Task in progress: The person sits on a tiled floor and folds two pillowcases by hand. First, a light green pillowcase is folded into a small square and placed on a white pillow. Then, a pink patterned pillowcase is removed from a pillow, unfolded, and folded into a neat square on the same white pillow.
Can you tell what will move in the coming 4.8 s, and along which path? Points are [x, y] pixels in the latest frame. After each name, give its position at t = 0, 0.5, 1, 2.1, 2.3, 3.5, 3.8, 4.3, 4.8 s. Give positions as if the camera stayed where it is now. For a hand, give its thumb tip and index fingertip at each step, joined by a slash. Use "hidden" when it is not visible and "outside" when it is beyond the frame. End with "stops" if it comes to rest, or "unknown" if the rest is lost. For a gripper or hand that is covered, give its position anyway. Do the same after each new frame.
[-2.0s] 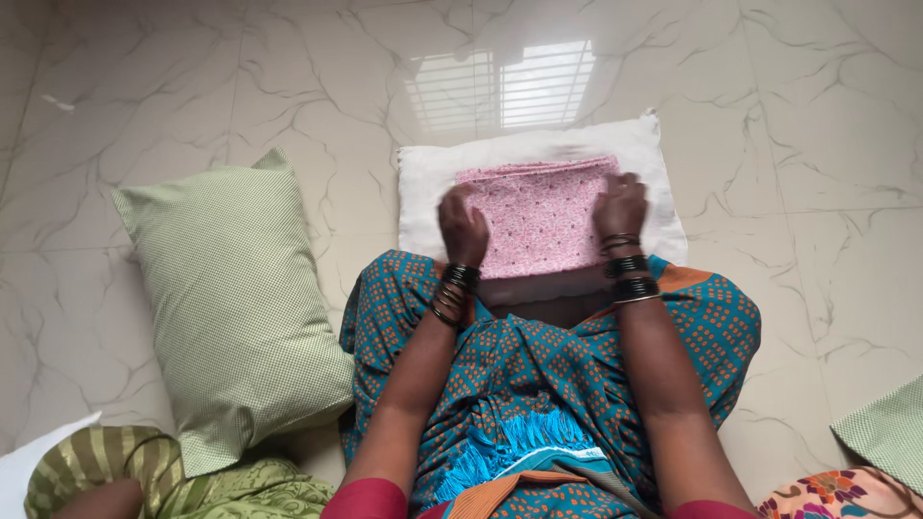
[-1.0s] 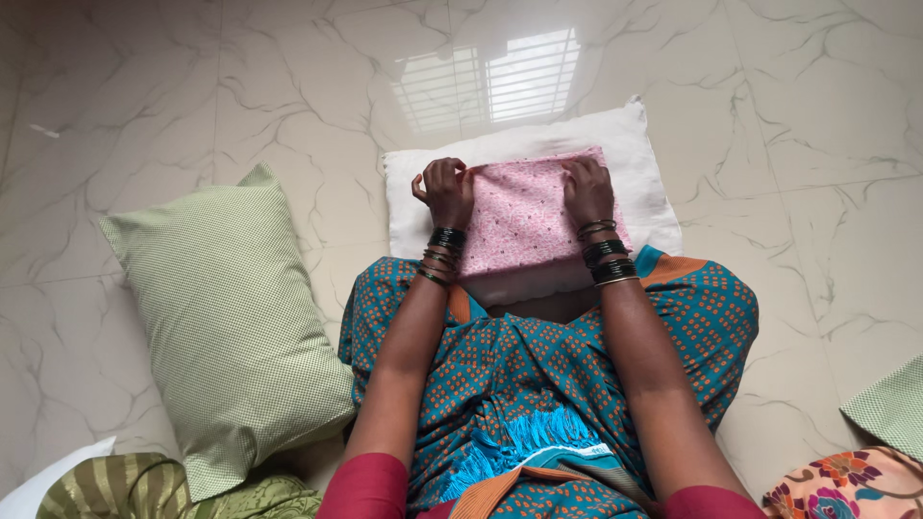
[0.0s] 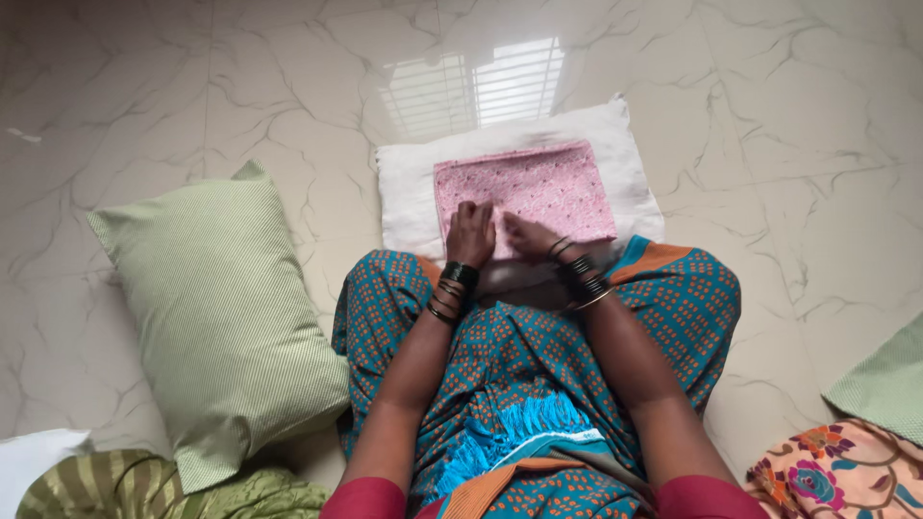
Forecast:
pink patterned pillowcase: [524, 196] [526, 199] [525, 200] [501, 164] [535, 208] [509, 218] stops
left hand: [491, 221]/[488, 202] [468, 225]/[450, 192] [466, 226]/[456, 180] [505, 227]/[534, 184] [498, 228]/[507, 209] [471, 218]/[470, 185] [483, 221]/[486, 188] [473, 236]/[477, 226] [452, 221]/[447, 208]
right hand: [519, 226]/[515, 207] [597, 186]/[604, 181] [587, 209]/[581, 167] [622, 169]/[616, 157] [609, 172]/[604, 161] [538, 223]/[546, 186] [525, 219]/[524, 190] [534, 246]/[536, 228] [536, 221]/[569, 179]

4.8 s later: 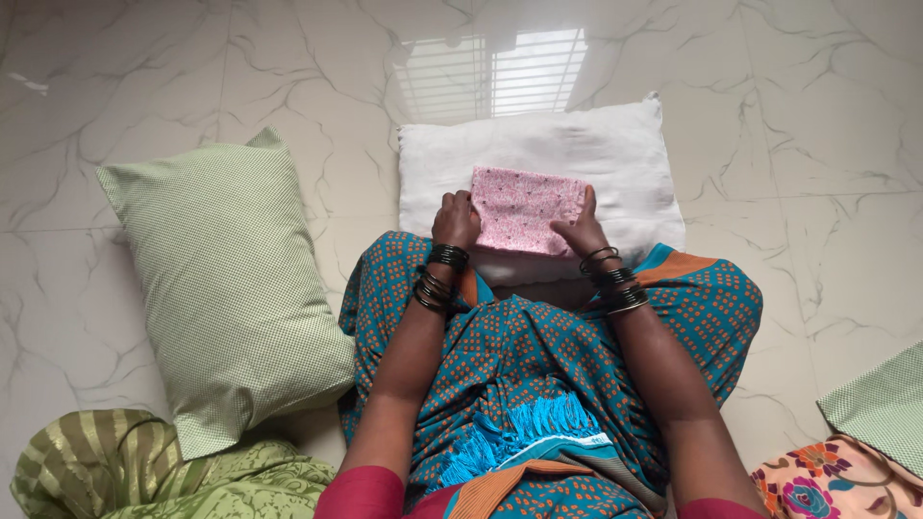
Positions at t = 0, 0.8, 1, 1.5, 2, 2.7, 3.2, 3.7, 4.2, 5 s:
pink patterned pillowcase: [528, 211] [559, 212] [554, 216] [536, 220] [532, 217] [529, 218] [528, 216] [535, 215] [537, 218] [530, 213]
left hand: [472, 210]/[468, 196] [506, 212]/[481, 181] [498, 219]/[484, 181] [534, 218]/[529, 187] [510, 220]/[513, 187] [524, 219]/[527, 189] [499, 211]/[484, 175] [495, 227]/[466, 178] [483, 225]/[465, 174] [481, 225]/[496, 185]
right hand: [557, 219]/[597, 179] [538, 226]/[539, 192] [591, 215]/[600, 191] [563, 217]/[568, 183] [562, 223]/[567, 192] [539, 227]/[538, 197] [553, 218]/[551, 197] [555, 225]/[549, 217] [493, 225]/[481, 192] [514, 217]/[538, 184]

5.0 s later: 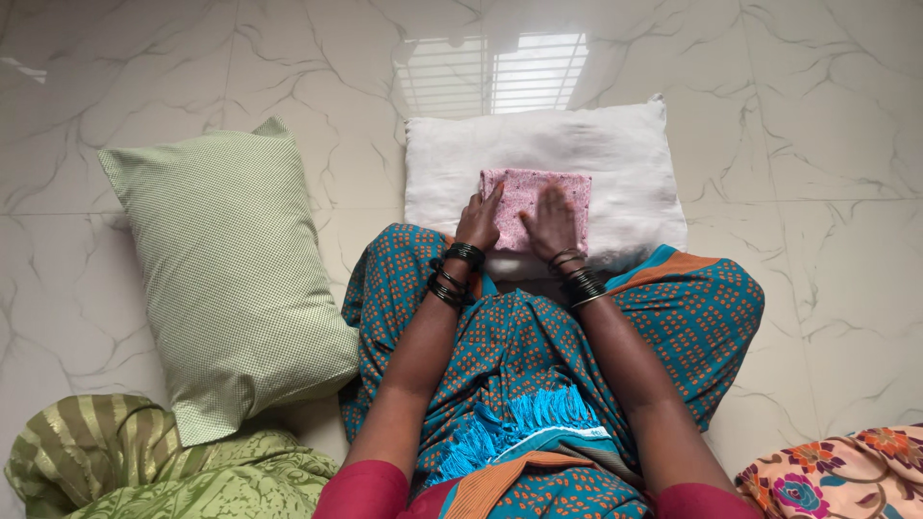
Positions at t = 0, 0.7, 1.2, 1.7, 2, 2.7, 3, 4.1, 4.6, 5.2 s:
pink patterned pillowcase: [535, 211] [599, 184] [549, 209] [544, 208] [550, 209] [548, 204] stops
left hand: [486, 222]/[501, 182] [501, 203]/[497, 188] [508, 216]/[495, 202] [489, 217]/[481, 195] [509, 212]/[523, 190] [529, 250]/[507, 189] [517, 212]/[514, 204] [530, 206]/[519, 175] [537, 209]/[539, 180] [518, 230]/[496, 175]
right hand: [518, 214]/[543, 182] [601, 194]/[611, 158] [563, 198]/[561, 176] [591, 210]/[586, 189] [590, 197]/[587, 177] [575, 253]/[589, 193] [584, 210]/[585, 206] [557, 221]/[579, 186] [551, 213]/[563, 183] [560, 238]/[583, 184]

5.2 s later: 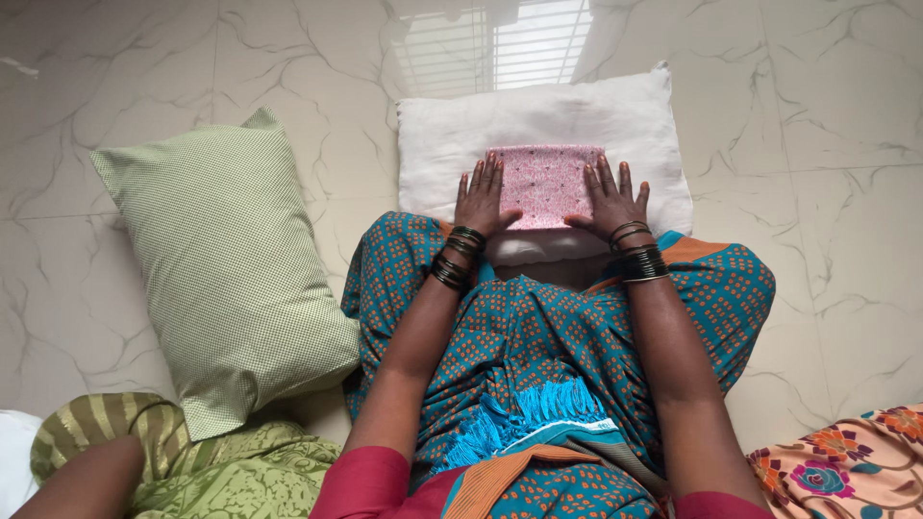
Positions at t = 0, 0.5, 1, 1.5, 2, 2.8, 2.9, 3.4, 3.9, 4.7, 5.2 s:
pink patterned pillowcase: [545, 187] [545, 188] [555, 185] [582, 182] [580, 188] [578, 188] [578, 190] [586, 191] [563, 182] [556, 190] [531, 189]
left hand: [521, 214]/[498, 158] [510, 212]/[493, 162] [511, 203]/[506, 164] [530, 209]/[526, 173] [526, 211]/[526, 172] [521, 214]/[522, 175] [521, 212]/[520, 173] [483, 179]/[507, 169] [495, 171]/[512, 168] [503, 177]/[500, 164] [473, 174]/[459, 161]
right hand: [565, 222]/[588, 165] [575, 202]/[596, 160] [613, 182]/[613, 158] [565, 178]/[593, 145] [556, 184]/[581, 149] [527, 202]/[537, 163] [524, 203]/[532, 164] [538, 208]/[528, 184] [635, 170]/[629, 141] [519, 201]/[525, 167] [571, 189]/[584, 164]

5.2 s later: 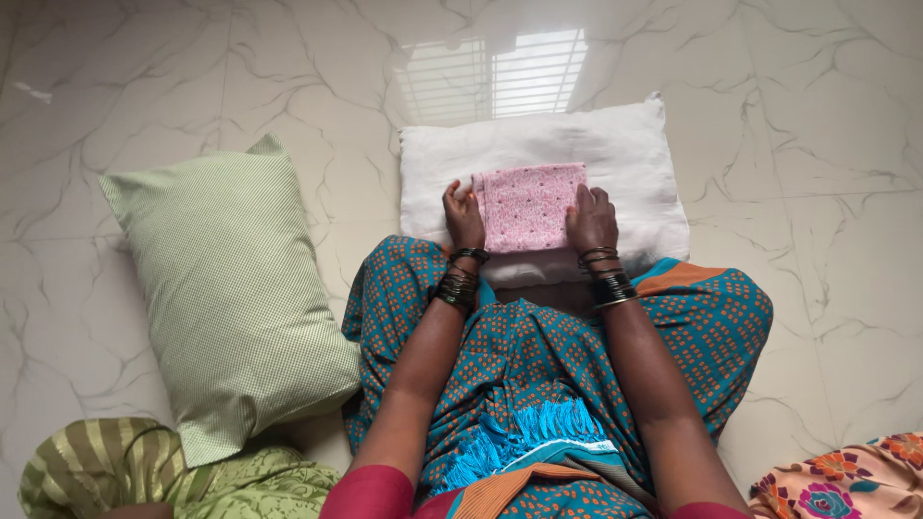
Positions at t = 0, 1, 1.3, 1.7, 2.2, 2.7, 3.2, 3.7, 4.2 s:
pink patterned pillowcase: [531, 208] [540, 211] [539, 212] [538, 211] [537, 206] [540, 209] [543, 207] [553, 170] [542, 194]
left hand: [474, 193]/[461, 180] [493, 205]/[483, 175] [520, 204]/[509, 176] [515, 202]/[491, 171] [501, 213]/[464, 179] [500, 218]/[464, 191] [470, 199]/[473, 184] [482, 195]/[500, 194] [502, 212]/[499, 201]
right hand: [570, 207]/[583, 184] [588, 204]/[594, 179] [551, 203]/[576, 172] [546, 204]/[576, 175] [545, 202]/[574, 174] [505, 211]/[513, 177] [487, 233]/[489, 189] [596, 182]/[608, 152] [522, 200]/[534, 166]

